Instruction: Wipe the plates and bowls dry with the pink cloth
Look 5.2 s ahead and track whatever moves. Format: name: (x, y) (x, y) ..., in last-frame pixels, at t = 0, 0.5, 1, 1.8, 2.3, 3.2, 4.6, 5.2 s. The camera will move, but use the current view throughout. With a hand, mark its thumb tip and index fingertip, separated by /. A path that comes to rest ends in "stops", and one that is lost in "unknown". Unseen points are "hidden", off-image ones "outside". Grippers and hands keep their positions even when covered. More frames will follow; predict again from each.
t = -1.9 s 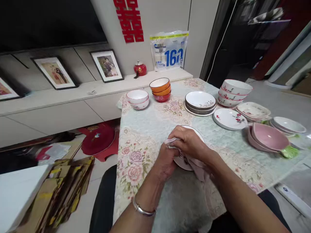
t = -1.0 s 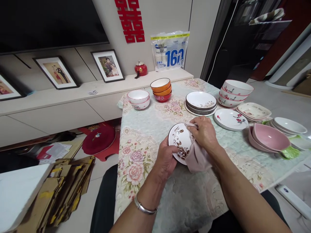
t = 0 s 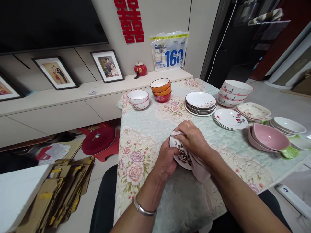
pink cloth: (199, 166) (200, 156) (198, 171) (198, 158) (202, 165) (202, 166) (202, 157) (200, 165)
right hand: (176, 134)/(175, 134) (188, 126)/(187, 124) (172, 136)/(167, 136) (185, 127)/(184, 129) (179, 128)/(176, 125) (184, 130)/(182, 128) (188, 128)/(187, 127) (176, 137)/(173, 138)

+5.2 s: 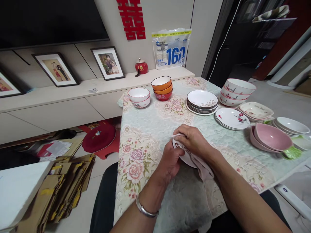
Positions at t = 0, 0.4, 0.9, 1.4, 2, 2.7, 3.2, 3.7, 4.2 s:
right hand: (177, 136)/(174, 137) (189, 128)/(187, 127) (185, 130)/(184, 130) (181, 133)/(180, 133) (178, 136)/(176, 136) (177, 136)/(176, 136) (177, 136)/(175, 137) (175, 138)/(173, 139) (176, 135)/(175, 136)

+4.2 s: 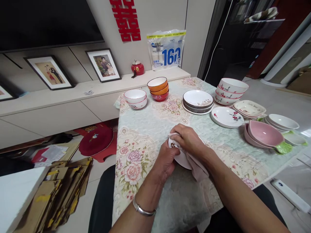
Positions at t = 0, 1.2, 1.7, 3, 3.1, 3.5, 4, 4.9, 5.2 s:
pink cloth: (196, 166) (199, 159) (200, 160) (195, 166) (195, 165) (200, 156) (196, 165) (199, 158) (198, 161)
left hand: (181, 154)/(180, 141) (183, 154)/(183, 137) (184, 153)/(184, 137) (182, 153)/(181, 137) (182, 153)/(181, 137) (186, 151)/(182, 132) (186, 155)/(183, 139) (186, 154)/(185, 137) (185, 156)/(184, 139)
right hand: (173, 135)/(171, 136) (184, 126)/(183, 126) (179, 130)/(178, 130) (173, 133)/(171, 134) (173, 133)/(172, 133) (185, 124)/(186, 124) (170, 135)/(170, 136) (182, 126)/(181, 126) (174, 132)/(172, 133)

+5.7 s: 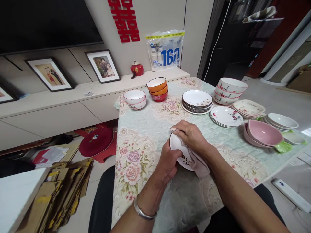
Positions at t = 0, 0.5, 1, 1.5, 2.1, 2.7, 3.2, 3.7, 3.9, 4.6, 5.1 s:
right hand: (174, 130)/(170, 130) (181, 126)/(179, 129) (172, 133)/(169, 136) (174, 132)/(173, 136) (176, 131)/(175, 136) (175, 132)/(177, 138) (175, 132)/(178, 138) (175, 132)/(178, 137) (175, 132)/(178, 137) (174, 133)/(173, 137) (176, 133)/(172, 135)

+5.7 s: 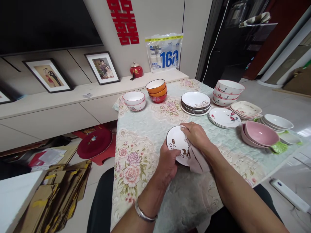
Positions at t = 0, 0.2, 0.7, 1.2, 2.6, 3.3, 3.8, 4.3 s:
pink cloth: (197, 160) (197, 168) (197, 162) (196, 161) (194, 163) (198, 160) stops
right hand: (183, 128)/(180, 125) (169, 136)/(163, 133) (185, 127)/(181, 124) (177, 132)/(174, 132) (173, 135)/(170, 136) (180, 131)/(179, 131) stops

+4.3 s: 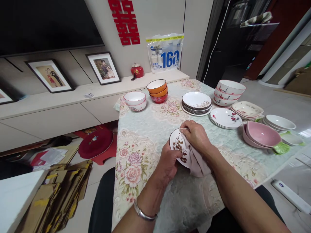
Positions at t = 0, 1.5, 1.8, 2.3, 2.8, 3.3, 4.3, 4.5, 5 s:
left hand: (183, 157)/(184, 139) (183, 156)/(182, 140) (183, 156)/(183, 140) (181, 154)/(179, 137) stops
right hand: (183, 130)/(181, 130) (179, 135)/(178, 136) (179, 135)/(178, 136) (189, 129)/(187, 130) (189, 129)/(187, 130) (188, 129)/(186, 130) (187, 129)/(186, 131) (187, 129)/(186, 131) (184, 130)/(182, 131)

